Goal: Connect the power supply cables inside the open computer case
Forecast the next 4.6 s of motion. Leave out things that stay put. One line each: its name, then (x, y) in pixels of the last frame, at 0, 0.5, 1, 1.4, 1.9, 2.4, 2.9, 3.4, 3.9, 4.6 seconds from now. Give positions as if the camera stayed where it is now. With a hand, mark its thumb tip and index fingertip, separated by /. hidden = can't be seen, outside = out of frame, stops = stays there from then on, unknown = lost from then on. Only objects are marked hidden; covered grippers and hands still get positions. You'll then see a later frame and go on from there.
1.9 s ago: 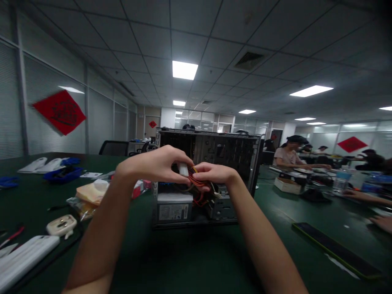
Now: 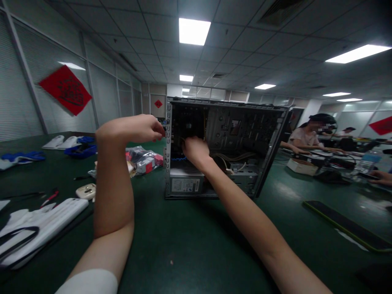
multicolored power cable bundle with white connector: (186, 144) (185, 144) (182, 144) (192, 150) (207, 161) (205, 160) (213, 165) (227, 152) (227, 158) (225, 159)
left hand: (160, 139)/(164, 139) (160, 140)/(162, 140) (162, 141)/(161, 142) (180, 147)/(173, 153) (191, 155)/(193, 156) (196, 158)/(193, 160) (224, 159)/(206, 154) (223, 145)/(224, 132) (230, 169)/(229, 163) (222, 163)/(229, 157)
right hand: (185, 144)/(187, 148) (186, 144)/(187, 148) (182, 143)/(183, 146) (181, 142)/(182, 146) (216, 128)/(221, 140) (219, 132)/(224, 142) (211, 143)/(197, 145) (235, 168)/(223, 174) (227, 163)/(214, 158) (236, 163)/(214, 157)

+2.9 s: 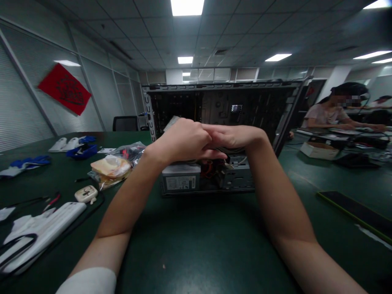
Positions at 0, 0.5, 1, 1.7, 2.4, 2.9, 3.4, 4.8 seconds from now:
multicolored power cable bundle with white connector: (205, 163) (217, 149) (219, 155) (216, 156) (220, 144) (220, 141) (219, 139) (219, 135)
left hand: (218, 155)/(199, 150) (207, 145)/(213, 124) (223, 168)/(224, 159) (214, 162)/(224, 152) (211, 149)/(208, 154) (211, 146)/(208, 151) (211, 143)/(209, 147) (216, 138)/(211, 142)
right hand: (199, 139)/(187, 141) (224, 172)/(215, 174) (216, 163)/(205, 155) (225, 166)/(203, 155) (219, 151)/(212, 146) (221, 146)/(216, 141) (218, 144)/(214, 138) (217, 140)/(219, 136)

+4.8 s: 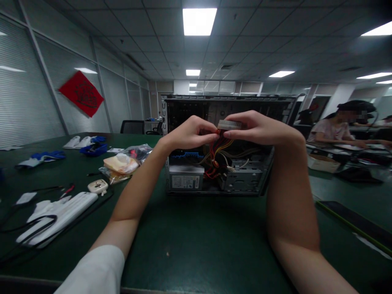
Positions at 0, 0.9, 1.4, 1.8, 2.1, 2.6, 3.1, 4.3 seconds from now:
left hand: (220, 140)/(216, 143) (220, 143)/(215, 145) (221, 141)/(215, 143) (220, 140)/(218, 143) (218, 139)/(216, 143) (227, 143)/(223, 142) (227, 145)/(227, 145) (221, 140)/(222, 142)

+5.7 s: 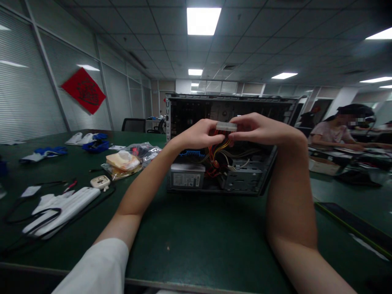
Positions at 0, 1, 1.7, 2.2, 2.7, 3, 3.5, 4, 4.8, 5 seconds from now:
left hand: (224, 140)/(225, 141) (229, 144)/(228, 144) (223, 140)/(217, 143) (223, 141)/(219, 141) (221, 141)/(216, 142) (225, 142)/(219, 141) (223, 145)/(222, 145) stops

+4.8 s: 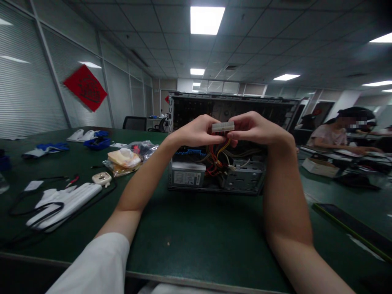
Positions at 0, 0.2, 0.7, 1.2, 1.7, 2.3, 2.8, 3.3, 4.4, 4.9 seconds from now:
left hand: (226, 143)/(222, 143) (229, 143)/(222, 142) (229, 152)/(224, 148) (231, 149)/(227, 147) (225, 142)/(218, 142) (228, 142)/(220, 141) (225, 142)/(218, 141) (224, 146)/(214, 145) (221, 149)/(216, 145) (223, 150)/(216, 146)

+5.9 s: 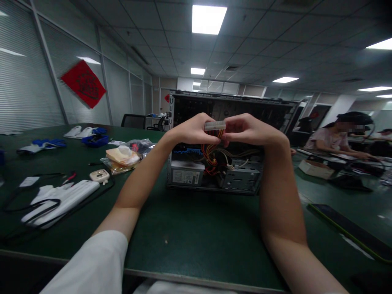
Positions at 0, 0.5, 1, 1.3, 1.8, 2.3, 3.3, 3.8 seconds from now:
multicolored power cable bundle with white connector: (214, 136) (214, 136) (213, 136) (213, 134) (214, 130) (213, 128) (220, 127) (221, 127)
left hand: (220, 144)/(215, 143) (222, 148)/(215, 144) (219, 143)/(214, 142) (213, 136)/(206, 136) (216, 131)/(211, 131) (212, 123)/(219, 121) (214, 127)/(219, 120) (215, 128)/(215, 128)
right hand: (220, 142)/(222, 140) (219, 141)/(220, 141) (217, 139)/(221, 138) (217, 135)/(215, 137) (216, 130)/(213, 132) (216, 132)/(217, 131) (213, 132)/(218, 141) (216, 133)/(216, 137)

